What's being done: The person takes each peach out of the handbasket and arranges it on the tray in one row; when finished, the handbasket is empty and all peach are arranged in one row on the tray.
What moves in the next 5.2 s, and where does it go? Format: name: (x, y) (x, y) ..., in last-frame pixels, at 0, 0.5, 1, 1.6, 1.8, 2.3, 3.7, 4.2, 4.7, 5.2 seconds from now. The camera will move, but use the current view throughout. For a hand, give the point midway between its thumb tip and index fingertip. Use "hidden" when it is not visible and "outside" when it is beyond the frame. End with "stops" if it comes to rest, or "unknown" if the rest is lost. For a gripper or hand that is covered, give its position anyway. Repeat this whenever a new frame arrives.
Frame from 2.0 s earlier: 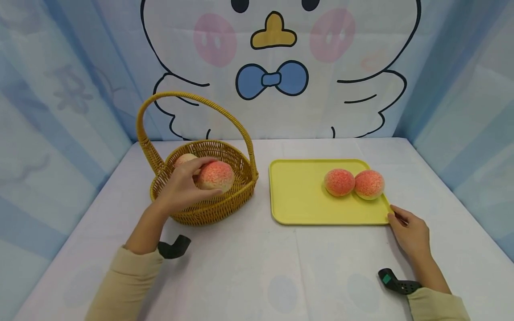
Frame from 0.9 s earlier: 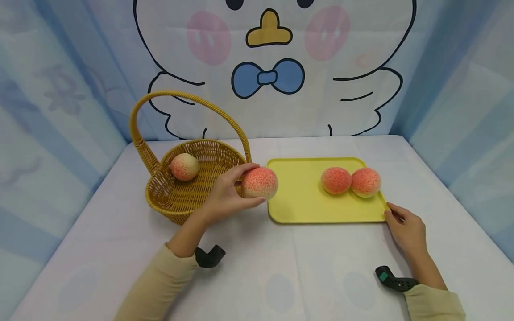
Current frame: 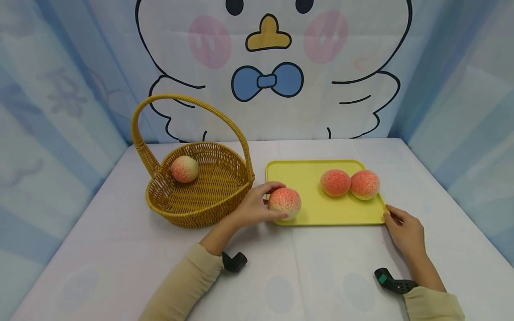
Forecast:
pink and cream peach: (284, 203) (285, 206) (284, 208) (289, 201) (291, 199) (293, 195) (303, 186) (307, 185) stops
left hand: (288, 200) (288, 202) (287, 206) (291, 200) (294, 199) (295, 194) (306, 183) stops

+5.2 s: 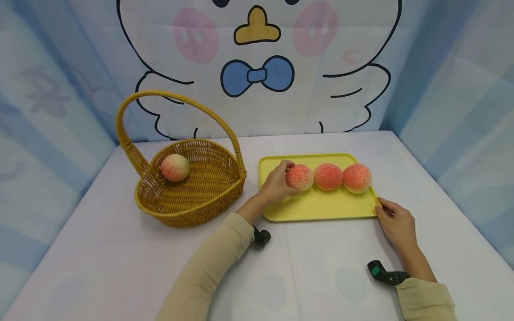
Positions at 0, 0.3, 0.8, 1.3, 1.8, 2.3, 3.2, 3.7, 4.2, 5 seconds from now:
pale cream and pink peach: (175, 168) (175, 168) (175, 168) (175, 168) (175, 168) (175, 168) (178, 168) (183, 165) (185, 165) (194, 156)
left hand: (299, 178) (291, 173) (271, 170) (233, 167) (204, 142) (186, 147) (183, 163) (190, 162) (193, 162) (203, 156)

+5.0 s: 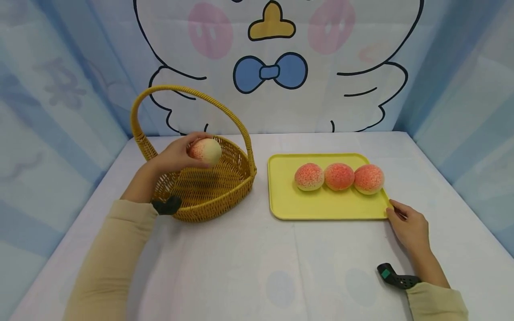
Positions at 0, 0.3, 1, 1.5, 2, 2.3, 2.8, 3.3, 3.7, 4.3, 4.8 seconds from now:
pale cream and pink peach: (206, 152) (208, 152) (235, 161) (250, 168) (273, 180) (279, 181) (281, 186) (284, 195) (286, 199) (286, 196) (287, 193)
left hand: (214, 151) (216, 151) (241, 163) (258, 170) (280, 180) (286, 180) (289, 186) (292, 195) (294, 197) (291, 195) (290, 192)

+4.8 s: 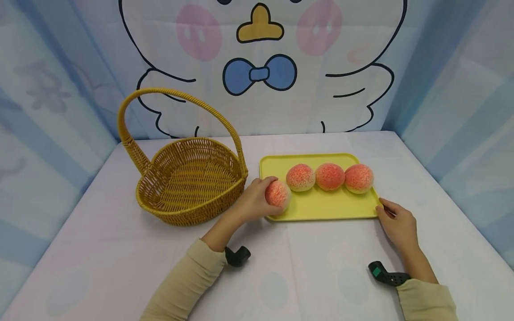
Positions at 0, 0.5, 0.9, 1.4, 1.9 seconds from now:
pale cream and pink peach: (278, 194) (277, 192) (275, 189) (275, 185) (276, 182)
left hand: (282, 193) (281, 189) (279, 186) (278, 184) (278, 179)

